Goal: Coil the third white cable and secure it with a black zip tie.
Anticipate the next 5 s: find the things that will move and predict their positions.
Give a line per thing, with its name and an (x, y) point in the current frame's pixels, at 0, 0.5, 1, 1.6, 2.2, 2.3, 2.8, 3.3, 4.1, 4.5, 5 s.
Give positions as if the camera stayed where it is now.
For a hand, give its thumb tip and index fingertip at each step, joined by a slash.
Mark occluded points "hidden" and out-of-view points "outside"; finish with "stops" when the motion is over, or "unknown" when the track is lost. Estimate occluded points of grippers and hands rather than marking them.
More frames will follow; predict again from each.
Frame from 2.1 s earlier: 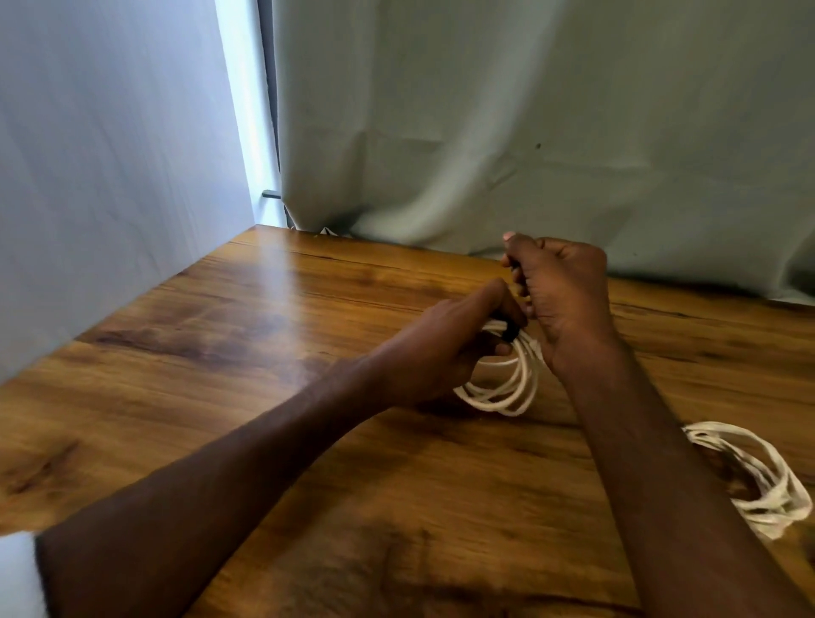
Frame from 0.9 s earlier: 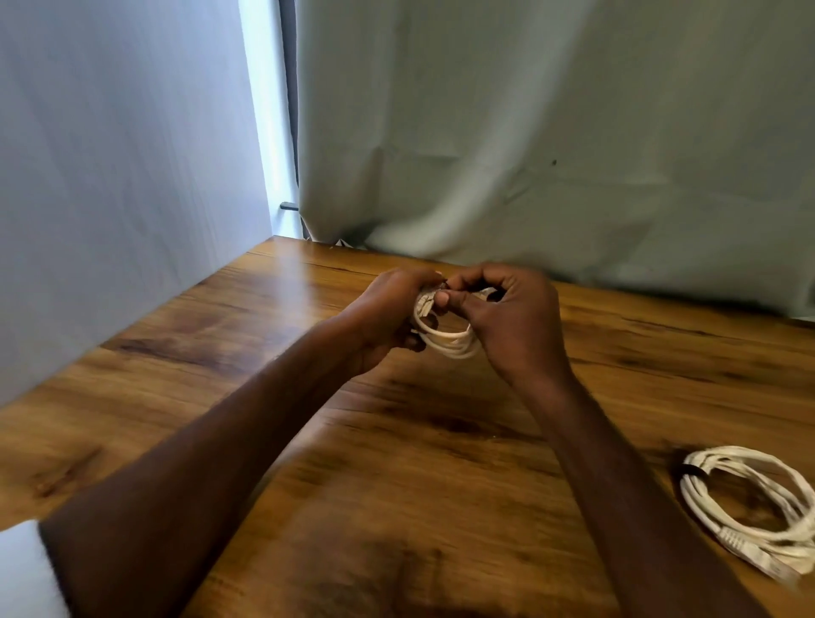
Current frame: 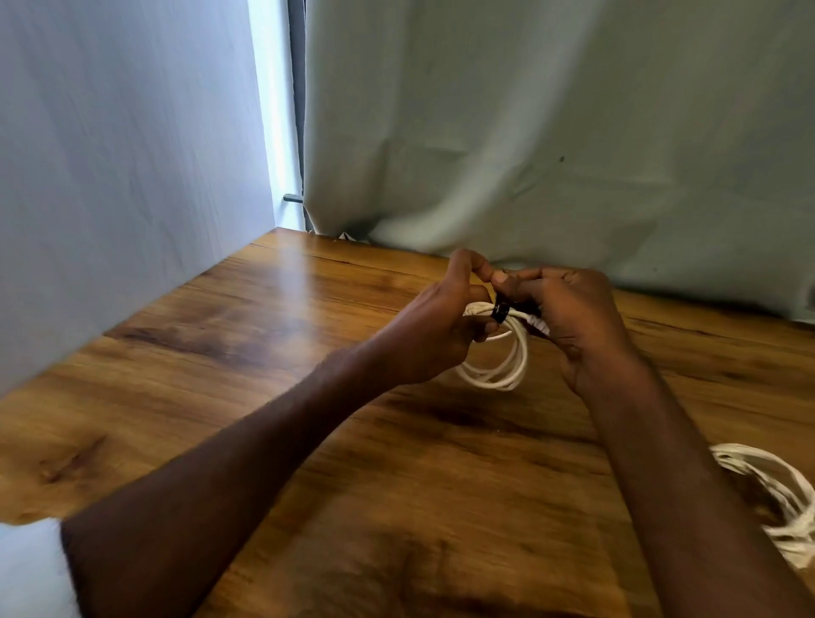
small coiled white cable with black zip tie: (494, 347) (493, 331) (462, 318) (467, 312) (469, 290) (473, 290) (478, 294) (482, 288) (464, 311) (464, 312) (464, 321)
left hand: (479, 325)/(486, 277) (477, 307)/(491, 288) (447, 290)/(451, 307) (454, 290)/(461, 279) (450, 253)/(464, 276) (452, 253)/(459, 263) (461, 252)/(467, 269) (463, 264)/(479, 289) (466, 281)/(466, 286) (456, 284)/(453, 293) (459, 294)/(460, 303)
right hand: (494, 281)/(499, 286) (501, 272)/(504, 304) (461, 306)/(460, 285) (452, 301)/(456, 285) (454, 283)/(457, 268) (460, 280)/(464, 270) (480, 267)/(481, 257) (478, 268)/(492, 251) (482, 288)/(493, 284) (466, 300)/(474, 273) (481, 288)/(477, 274)

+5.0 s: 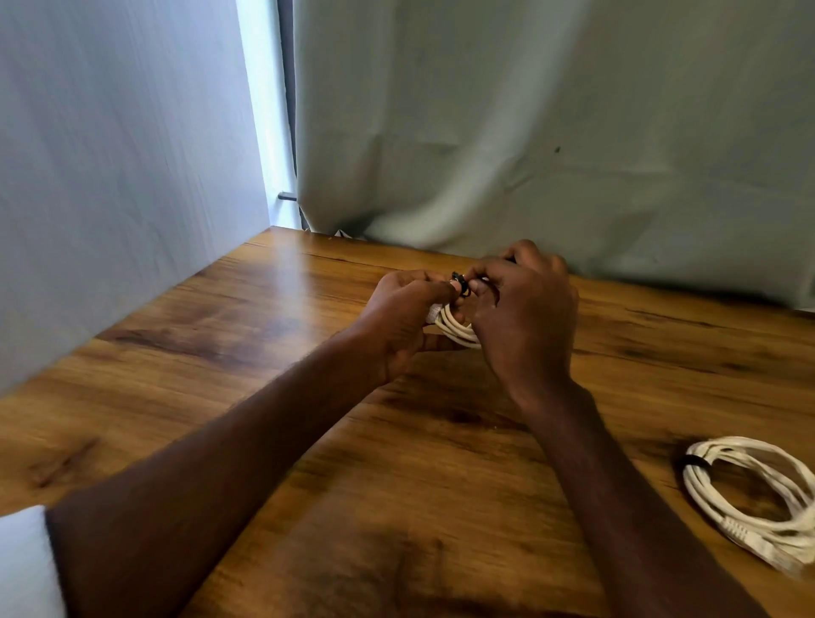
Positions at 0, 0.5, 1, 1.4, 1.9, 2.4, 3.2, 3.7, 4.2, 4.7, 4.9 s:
small coiled white cable with black zip tie: (460, 317) (456, 308) (455, 311) (451, 303) (452, 304) (457, 298) (458, 308) (457, 320) (466, 321) (461, 315) (461, 316)
left hand: (454, 289)/(456, 298) (449, 286)/(453, 290) (445, 287)/(448, 289) (446, 286)/(453, 286) (444, 290)/(445, 286) (451, 283)/(444, 284) (459, 297)/(461, 297) (459, 293)/(457, 302) (456, 292)/(460, 296) stops
right hand: (476, 283)/(472, 269) (467, 288)/(473, 266) (460, 291)/(461, 268) (455, 289)/(456, 258) (450, 286)/(450, 270) (461, 272)/(456, 266) (470, 284)/(472, 289) (469, 295)/(474, 277) (474, 291)/(472, 279) (473, 285)/(468, 276) (470, 286)/(467, 274)

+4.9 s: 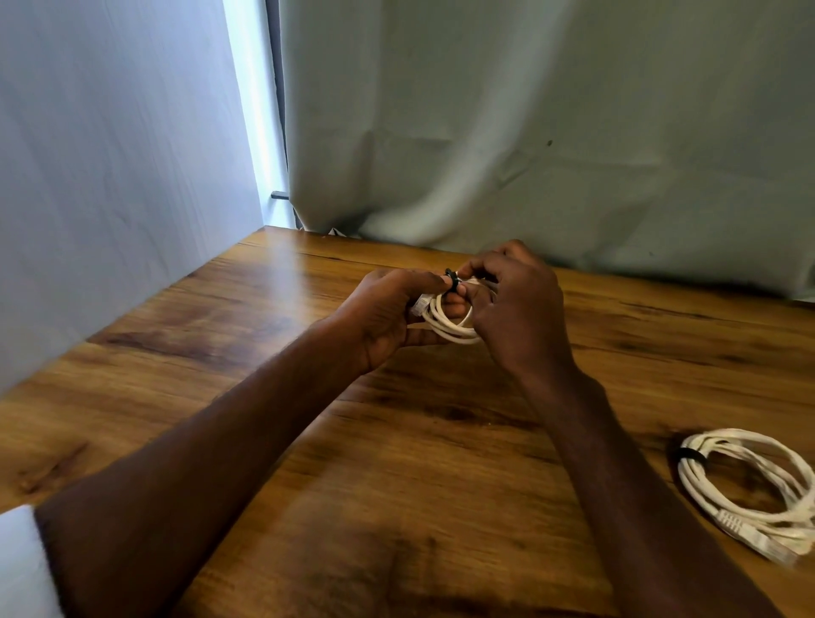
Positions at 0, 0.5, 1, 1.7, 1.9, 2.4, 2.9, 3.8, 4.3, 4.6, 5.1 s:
small coiled white cable with black zip tie: (455, 312) (463, 305) (461, 316) (474, 321) (485, 325) (470, 299) (471, 307) (459, 305) (472, 307) stops
left hand: (444, 287)/(452, 291) (446, 283)/(455, 287) (450, 293)/(457, 298) (455, 293)/(463, 293) (462, 295)/(470, 294) (450, 275)/(462, 262) (451, 283)/(464, 273) (446, 277)/(458, 274) (454, 280)/(464, 272) (452, 274)/(461, 267) (446, 273)/(458, 264)
right hand: (462, 283)/(460, 271) (472, 277)/(474, 243) (471, 287)/(459, 276) (475, 292)/(471, 273) (482, 293)/(478, 273) (479, 284)/(480, 254) (467, 297)/(469, 273) (467, 276)/(464, 267) (473, 278)/(479, 254) (471, 273)/(472, 256) (473, 279)/(476, 266)

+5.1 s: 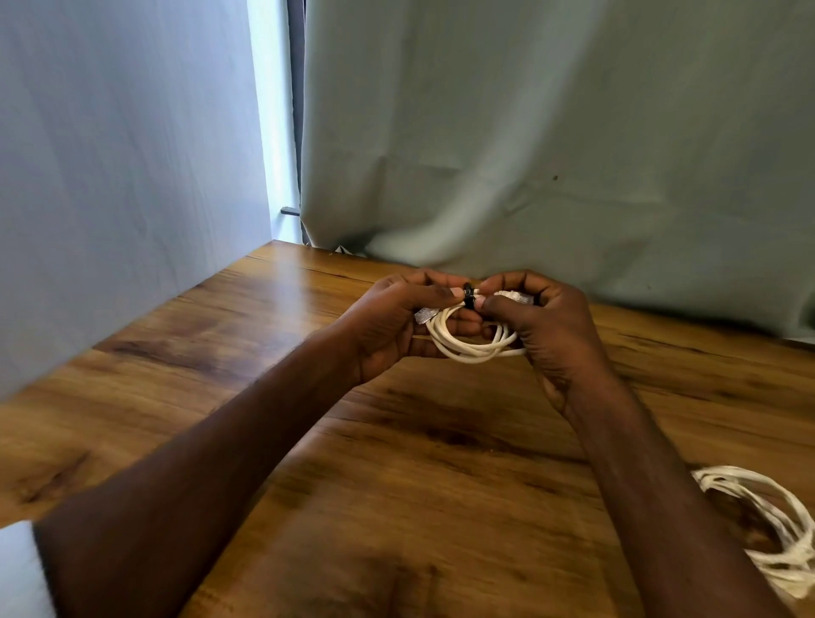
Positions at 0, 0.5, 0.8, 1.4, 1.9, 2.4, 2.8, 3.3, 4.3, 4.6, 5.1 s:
small coiled white cable with black zip tie: (474, 327) (477, 324) (472, 324) (468, 304) (493, 308) (477, 312) (475, 310) (497, 316) (487, 315) (464, 320) (487, 323)
left hand: (453, 298)/(465, 289) (457, 295)/(469, 286) (453, 294)/(463, 286) (459, 308)/(443, 299) (470, 316)/(471, 309) (447, 320)/(453, 316) (440, 315)/(449, 307) (464, 318)/(478, 307) (453, 282)/(476, 295) (447, 276)/(461, 291) (471, 284)/(463, 286)
right hand: (479, 306)/(483, 293) (478, 301)/(484, 287) (484, 295)/(483, 280) (488, 290)/(488, 276) (516, 292)/(512, 281) (504, 286)/(497, 291) (519, 273)/(494, 285) (517, 322)/(526, 308) (525, 272)/(497, 278) (506, 273)/(479, 278) (505, 302)/(504, 290)

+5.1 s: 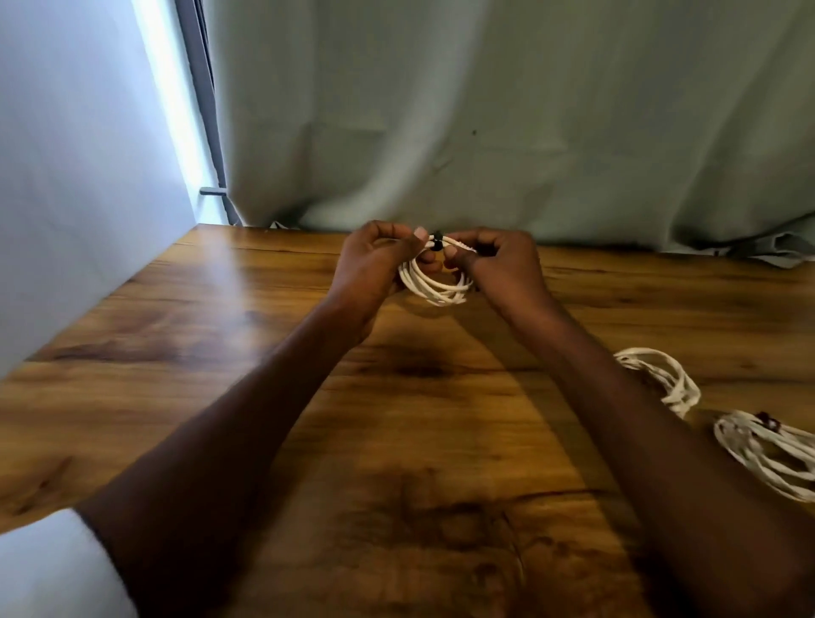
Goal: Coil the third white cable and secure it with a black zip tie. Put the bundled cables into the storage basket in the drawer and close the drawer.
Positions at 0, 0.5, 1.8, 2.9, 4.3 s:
small coiled white cable with black zip tie: (437, 270) (690, 302) outside hidden outside
coiled white cable with black band: (658, 380) (658, 380) (658, 380) (658, 380) outside
coiled white cable with knotted dark tie: (769, 452) (769, 452) outside outside outside
left hand: (419, 236)/(410, 240) (545, 310)/(535, 315) outside outside outside
right hand: (450, 249)/(447, 239) (700, 280)/(716, 277) outside outside outside

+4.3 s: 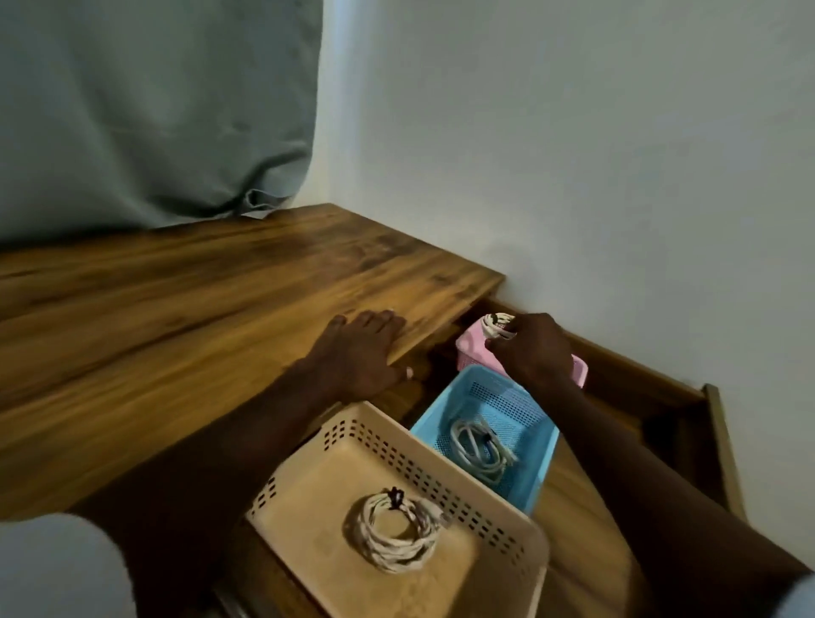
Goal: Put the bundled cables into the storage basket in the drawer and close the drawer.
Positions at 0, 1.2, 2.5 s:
coiled white cable with black band: (498, 327) (563, 389) hidden
wooden drawer: (535, 497) (492, 527) (381, 417)
left hand: (413, 368)/(405, 311) outside/(684, 443) (360, 409)/(332, 367)
right hand: (489, 340)/(499, 334) (676, 439)/(652, 421) (371, 403)/(367, 331)

